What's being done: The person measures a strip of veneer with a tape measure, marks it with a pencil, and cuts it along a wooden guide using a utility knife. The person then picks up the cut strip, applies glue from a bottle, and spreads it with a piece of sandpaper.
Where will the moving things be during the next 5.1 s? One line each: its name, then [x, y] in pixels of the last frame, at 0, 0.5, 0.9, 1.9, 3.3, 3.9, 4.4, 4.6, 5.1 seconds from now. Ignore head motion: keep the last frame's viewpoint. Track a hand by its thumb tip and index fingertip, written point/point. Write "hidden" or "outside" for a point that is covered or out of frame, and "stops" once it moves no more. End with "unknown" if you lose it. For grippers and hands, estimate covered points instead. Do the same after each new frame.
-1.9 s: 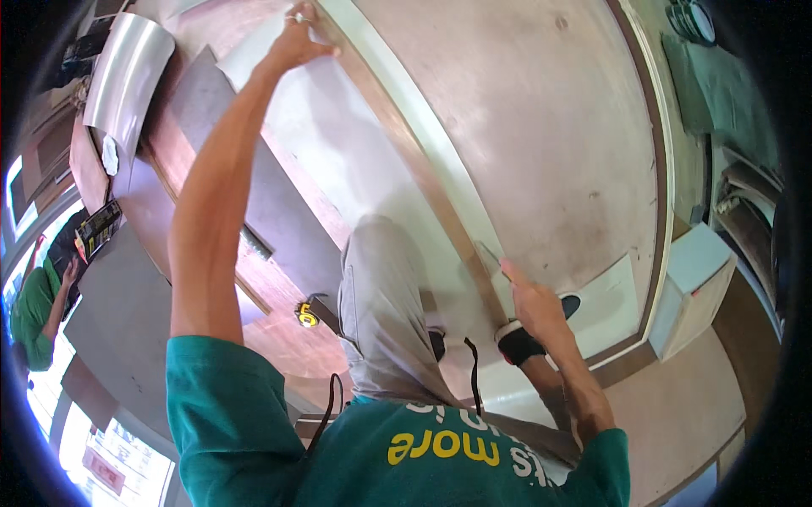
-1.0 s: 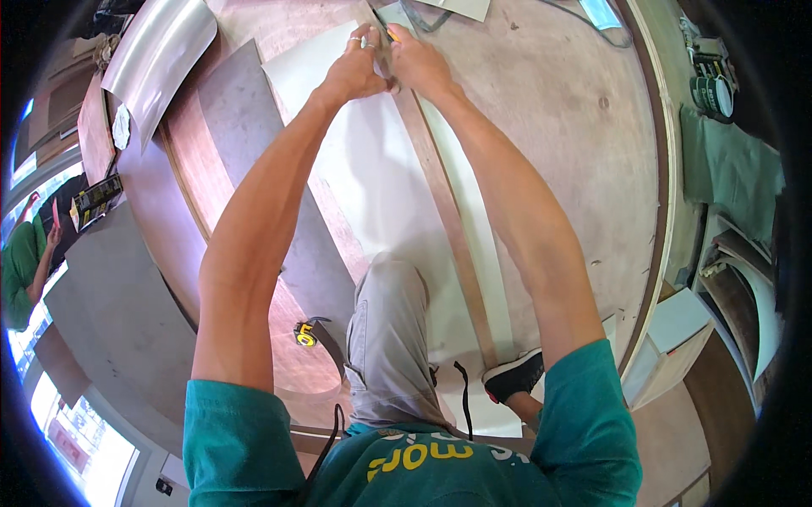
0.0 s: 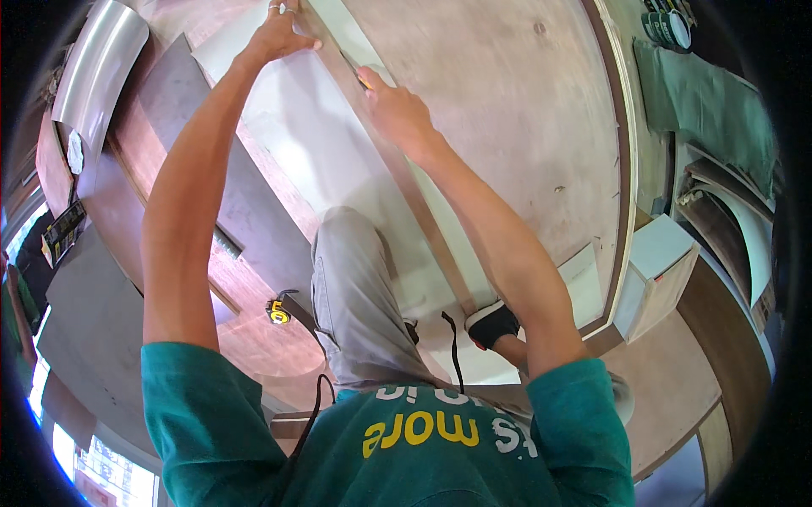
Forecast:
yellow utility knife: [362, 80] [406, 156] [429, 211] [458, 276] [346, 18] outside [311, 0] [340, 7] [378, 25]
left hand: [315, 46]/[294, 2] [309, 43]/[289, 13] [296, 42]/[281, 4] [301, 43]/[284, 1] [319, 46]/[294, 5] stops
right hand: [371, 94]/[364, 74] [415, 179]/[410, 155] [440, 235]/[436, 212] [467, 297]/[463, 273] [355, 35]/[353, 16] [318, 5]/outside [318, 7]/outside [335, 5]/[339, 3] [371, 6]/[363, 33]

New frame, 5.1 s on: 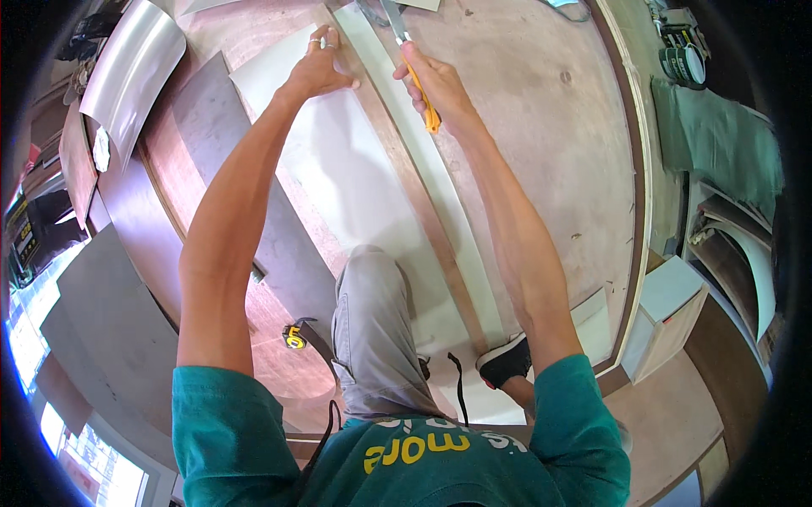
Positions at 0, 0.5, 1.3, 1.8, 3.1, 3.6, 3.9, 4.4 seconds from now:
yellow utility knife: [414, 70] [383, 52] [341, 19] [356, 54] [441, 229] [465, 292] [471, 313] [481, 336]
left hand: [354, 85]/[328, 34] [354, 85]/[329, 40] [357, 87]/[337, 31] [354, 82]/[335, 31] [334, 74]/[318, 27] [346, 77]/[330, 26] [342, 75]/[327, 32] [337, 74]/[324, 24]
right hand: [409, 51]/[399, 76] [370, 51]/[376, 54] [344, 36]/[344, 16] [357, 79]/[364, 58] [442, 244]/[450, 239] [465, 304]/[472, 297] [472, 324]/[479, 318] [480, 346]/[487, 342]

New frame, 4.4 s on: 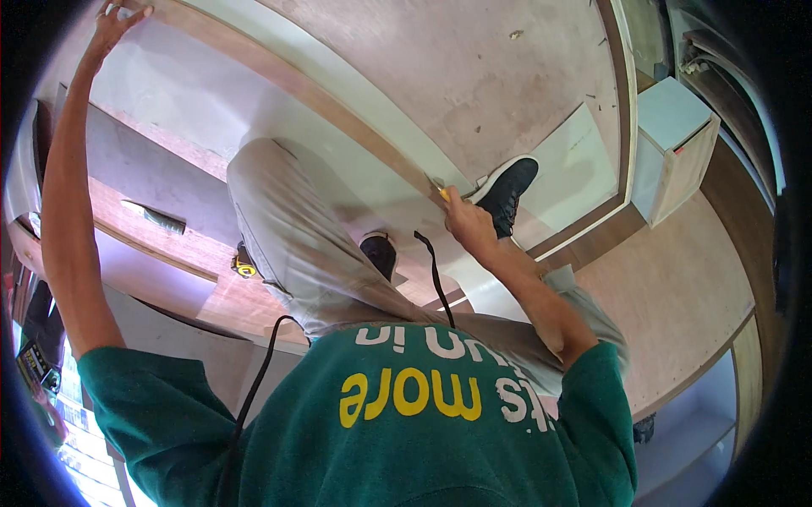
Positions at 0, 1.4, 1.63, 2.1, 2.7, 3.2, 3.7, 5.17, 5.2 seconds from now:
yellow utility knife: [443, 193] outside outside [221, 13] [356, 108] [418, 166] [435, 181] hidden hidden
large pale veneer sheet: [254, 108] [254, 108] [254, 108] [254, 108] [254, 108] [254, 108] [254, 108] [238, 52] [239, 52]
left hand: [153, 12]/outside [175, 9]/outside [172, 6]/outside [170, 7]/outside [165, 7]/outside [156, 13]/outside [157, 15]/outside unknown
right hand: [445, 205]/[452, 197] outside outside [223, 21]/[237, 10] [360, 122]/[369, 113] [420, 178]/[428, 169] [437, 189]/[444, 182] unknown

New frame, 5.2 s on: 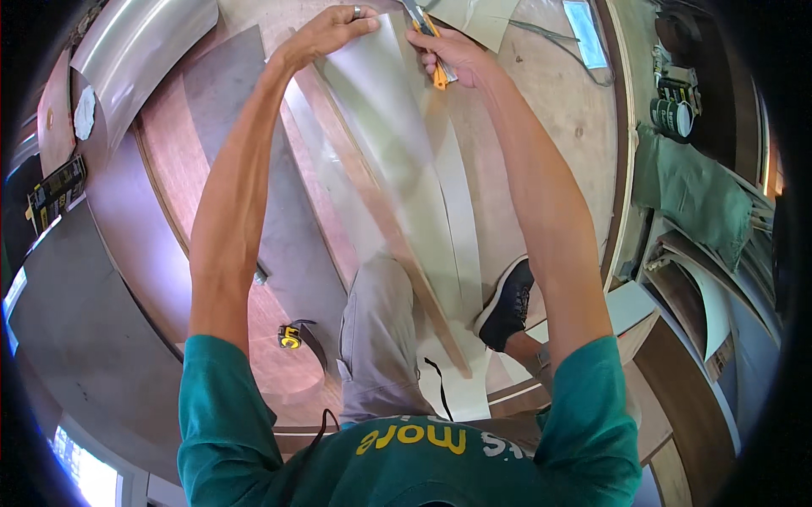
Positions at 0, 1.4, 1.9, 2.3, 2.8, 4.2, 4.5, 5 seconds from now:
yellow utility knife: [430, 44] [422, 43] [424, 36] [413, 44] [417, 47] [411, 36] [415, 56] [420, 71]
large pale veneer sheet: [400, 177] [405, 179] [405, 181] [408, 184] [411, 182] [415, 183] [411, 186] [413, 194]
right hand: [409, 35]/[411, 39] [420, 27]/[405, 29] [414, 31]/[411, 34] [412, 55]/[415, 55] [410, 61]/[418, 56] [409, 54]/[422, 44] [416, 74]/[427, 68] [420, 93]/[429, 83]

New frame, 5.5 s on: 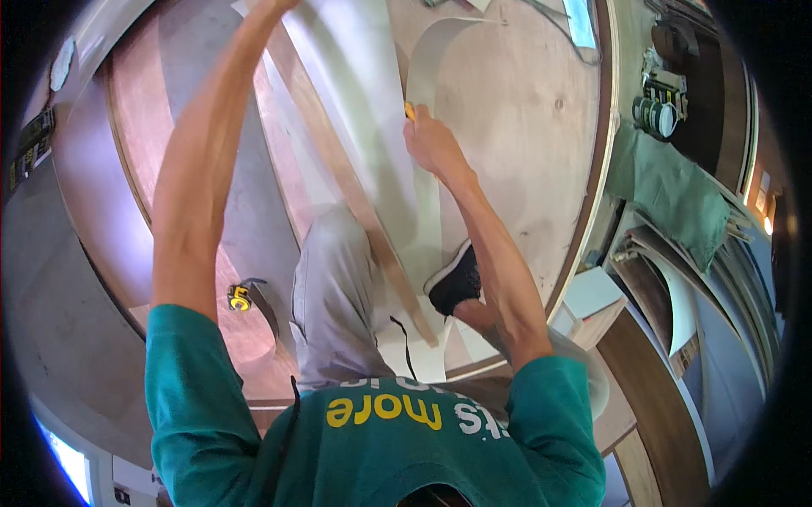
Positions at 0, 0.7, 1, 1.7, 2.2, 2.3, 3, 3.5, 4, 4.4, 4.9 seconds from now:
yellow utility knife: [410, 112] [525, 208] [587, 262] [432, 201] [403, 159] [404, 151] [408, 179] [441, 251] [438, 257] stops
long wooden guide strip: [343, 171] [343, 171] [343, 171] [451, 285] [444, 394] [443, 395] [436, 373] [436, 407] stops
large pale veneer sheet: [374, 146] [386, 183] [370, 264] stops
left hand: outside [413, 112]/[419, 93] [408, 138]/[383, 113] [336, 204]/[317, 175] [312, 357]/[275, 375] [339, 377]/[308, 391] [384, 321]/[366, 336] [421, 268]/[408, 277] [412, 268]/[406, 273] stops
right hand: [407, 124]/[417, 121] [526, 219]/[526, 207] [579, 271]/[577, 259] [443, 204]/[433, 193] [413, 168]/[400, 159] [409, 164]/[395, 157] [421, 191]/[414, 175] [447, 259]/[445, 243] [444, 263]/[443, 249] stops

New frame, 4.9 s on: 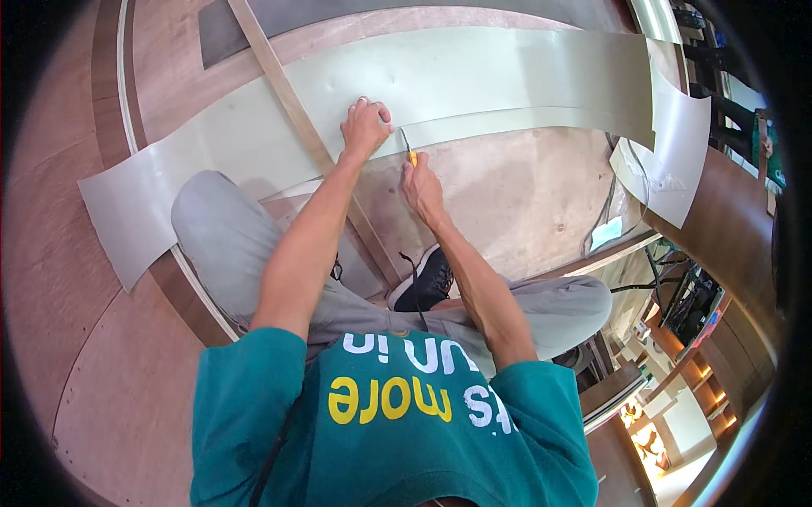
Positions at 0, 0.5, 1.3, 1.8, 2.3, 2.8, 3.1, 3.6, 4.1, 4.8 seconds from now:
right hand: [408, 164]/[417, 163] [407, 162]/[417, 158] [407, 164]/[418, 159] [409, 172]/[419, 167] [410, 180]/[422, 172] [416, 175]/[427, 171] [409, 166]/[420, 163] [408, 163]/[419, 161] [408, 161]/[419, 158] [410, 168]/[421, 164]

